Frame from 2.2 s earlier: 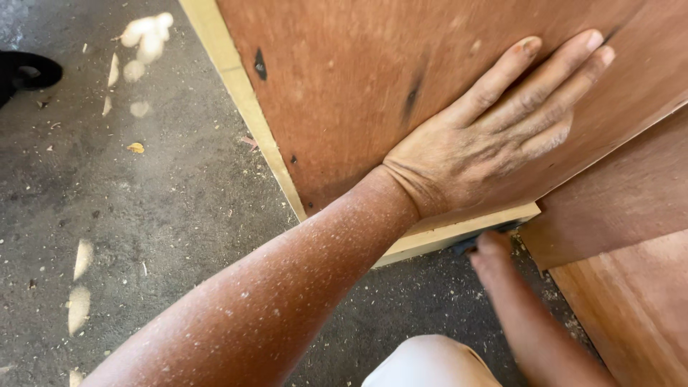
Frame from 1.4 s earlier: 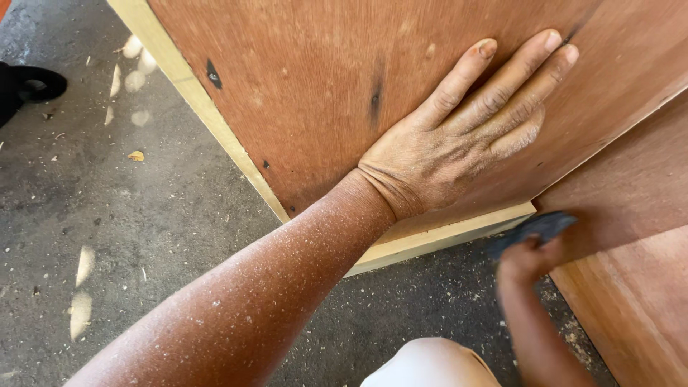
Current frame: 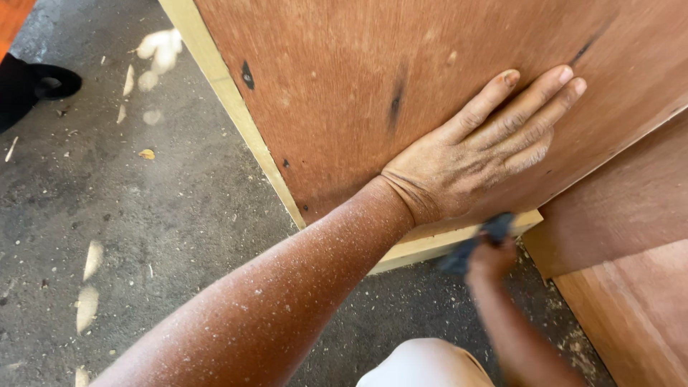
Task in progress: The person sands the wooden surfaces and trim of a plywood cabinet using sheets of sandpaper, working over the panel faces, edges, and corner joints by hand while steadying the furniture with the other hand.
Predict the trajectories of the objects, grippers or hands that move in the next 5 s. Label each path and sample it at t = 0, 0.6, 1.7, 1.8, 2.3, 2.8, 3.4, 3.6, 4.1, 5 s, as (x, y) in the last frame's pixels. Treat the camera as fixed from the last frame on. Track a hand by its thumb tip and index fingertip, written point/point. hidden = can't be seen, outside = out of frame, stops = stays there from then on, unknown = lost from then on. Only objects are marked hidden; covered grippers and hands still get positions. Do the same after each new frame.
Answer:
black sandpaper sheet with yellow backing: (479, 241) (505, 228) (392, 263) (425, 254) (386, 268) (369, 276) (378, 276) (343, 290) (413, 274) (517, 240)
left hand: (503, 168)/(535, 124) (514, 172)/(549, 119) (435, 162)/(469, 131) (426, 165)/(464, 132) (425, 160)/(456, 126) (433, 167)/(461, 127) (440, 167)/(469, 127) (435, 166)/(468, 131) (462, 150)/(506, 115) (505, 132)/(534, 98)
right hand: (484, 228)/(491, 220) (515, 200)/(524, 195) (390, 240)/(400, 234) (424, 228)/(431, 223) (382, 244)/(387, 237) (363, 252)/(366, 246) (374, 253)/(376, 246) (344, 265)/(347, 260) (421, 247)/(427, 240) (520, 215)/(528, 211)

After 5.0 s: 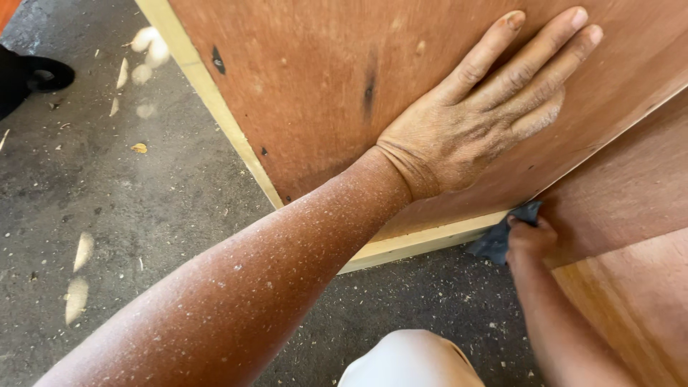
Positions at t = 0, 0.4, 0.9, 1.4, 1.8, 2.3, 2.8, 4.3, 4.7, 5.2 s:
black sandpaper sheet with yellow backing: (502, 234) (401, 259) (474, 240) (546, 205) (538, 206) (495, 214) (634, 130) outside outside outside
left hand: (486, 122)/(513, 90) (499, 122)/(550, 88) (485, 120)/(522, 82) (485, 130)/(511, 92) (491, 140)/(532, 97) (486, 135)/(518, 95) (496, 133)/(530, 89) outside outside outside
right hand: (505, 210)/(513, 206) (404, 237)/(410, 233) (478, 215)/(485, 212) (542, 205)/(544, 205) (523, 196)/(528, 193) (495, 210)/(499, 217) (639, 110)/(616, 105) outside outside outside

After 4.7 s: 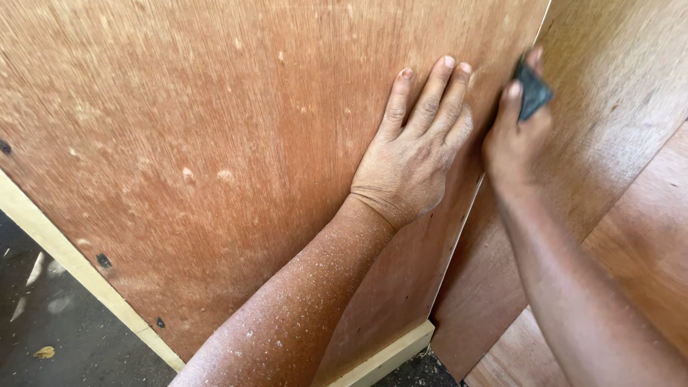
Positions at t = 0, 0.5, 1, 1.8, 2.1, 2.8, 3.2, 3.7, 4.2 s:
black sandpaper sheet with yellow backing: (531, 88) (471, 216) (496, 136) (481, 174) (481, 158) (325, 30) outside (279, 85) hidden
left hand: (437, 150)/(454, 99) (437, 152)/(455, 99) (449, 149)/(470, 88) (462, 144)/(481, 82) (438, 179)/(452, 123) (303, 133)/(223, 25) (175, 19)/outside (198, 97)/(218, 59) unknown
right hand: (510, 102)/(523, 78) (461, 212)/(482, 192) (484, 121)/(511, 88) (472, 163)/(498, 134) (463, 156)/(482, 130) (403, 61)/(345, 28) outside (347, 7)/(318, 1) outside

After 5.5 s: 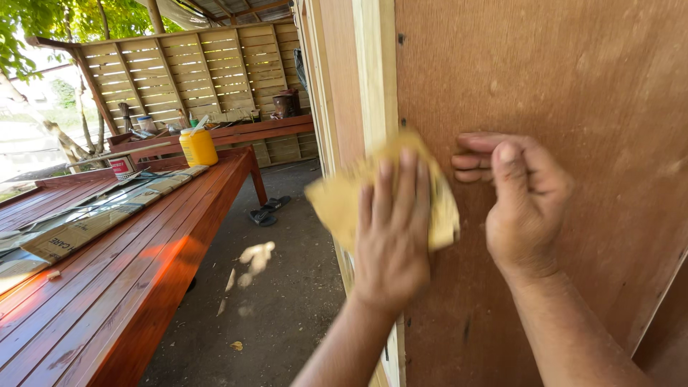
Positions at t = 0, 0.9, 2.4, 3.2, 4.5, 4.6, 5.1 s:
black sandpaper sheet with yellow backing: (382, 193) (395, 295) (392, 233) (419, 144) (375, 143) (376, 217) (371, 211)
left hand: (405, 252)/(415, 193) (421, 333)/(416, 284) (412, 244)/(420, 179) (424, 196)/(413, 151) (394, 165)/(389, 149) (392, 217)/(389, 201) (381, 224)/(373, 213)
right hand: (505, 145)/(474, 148) (490, 166)/(480, 139) (498, 166)/(477, 139) (508, 161)/(485, 134) (504, 167)/(480, 142) stops

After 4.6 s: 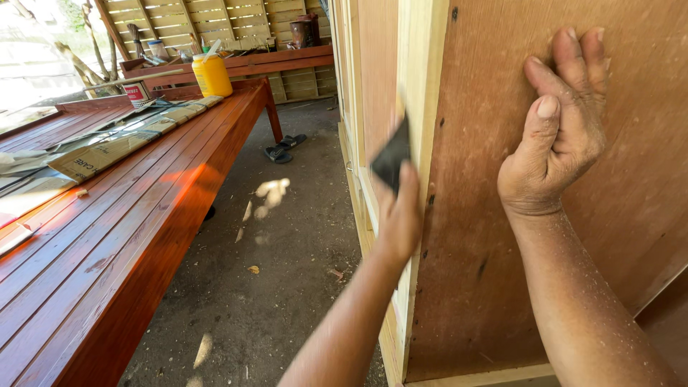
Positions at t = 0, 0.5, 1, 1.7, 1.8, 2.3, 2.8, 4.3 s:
black sandpaper sheet with yellow backing: (391, 154) (387, 148) (385, 141) (386, 204) (385, 201) (384, 212) (384, 222) (388, 240)
left hand: (409, 153)/(407, 137) (397, 162)/(389, 151) (395, 160)/(392, 152) (395, 191)/(400, 182) (395, 189)/(401, 185) (393, 202)/(399, 202) (390, 214)/(395, 219) (400, 229)/(402, 221)
right hand: (550, 96)/(526, 66) (550, 95)/(527, 62) (518, 90)/(506, 48) (459, 67)/(429, 50) (462, 66)/(432, 49) (454, 72)/(433, 59) (462, 76)/(440, 63) (468, 76)/(445, 61)

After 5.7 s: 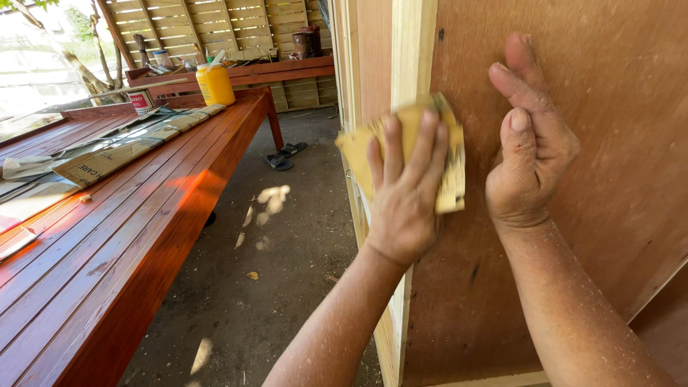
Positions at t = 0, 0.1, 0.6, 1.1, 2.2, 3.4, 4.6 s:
black sandpaper sheet with yellow backing: (402, 154) (408, 228) (406, 223) (385, 161) (517, 65) outside outside
left hand: (423, 203)/(437, 146) (415, 248)/(445, 199) (413, 246)/(444, 209) (406, 201)/(429, 154) (500, 166)/(512, 110) outside outside
right hand: (510, 110)/(485, 78) (505, 114)/(479, 84) (483, 140)/(457, 114) (497, 133)/(465, 107) (610, 55)/(587, 17) (542, 8)/outside (492, 3)/outside

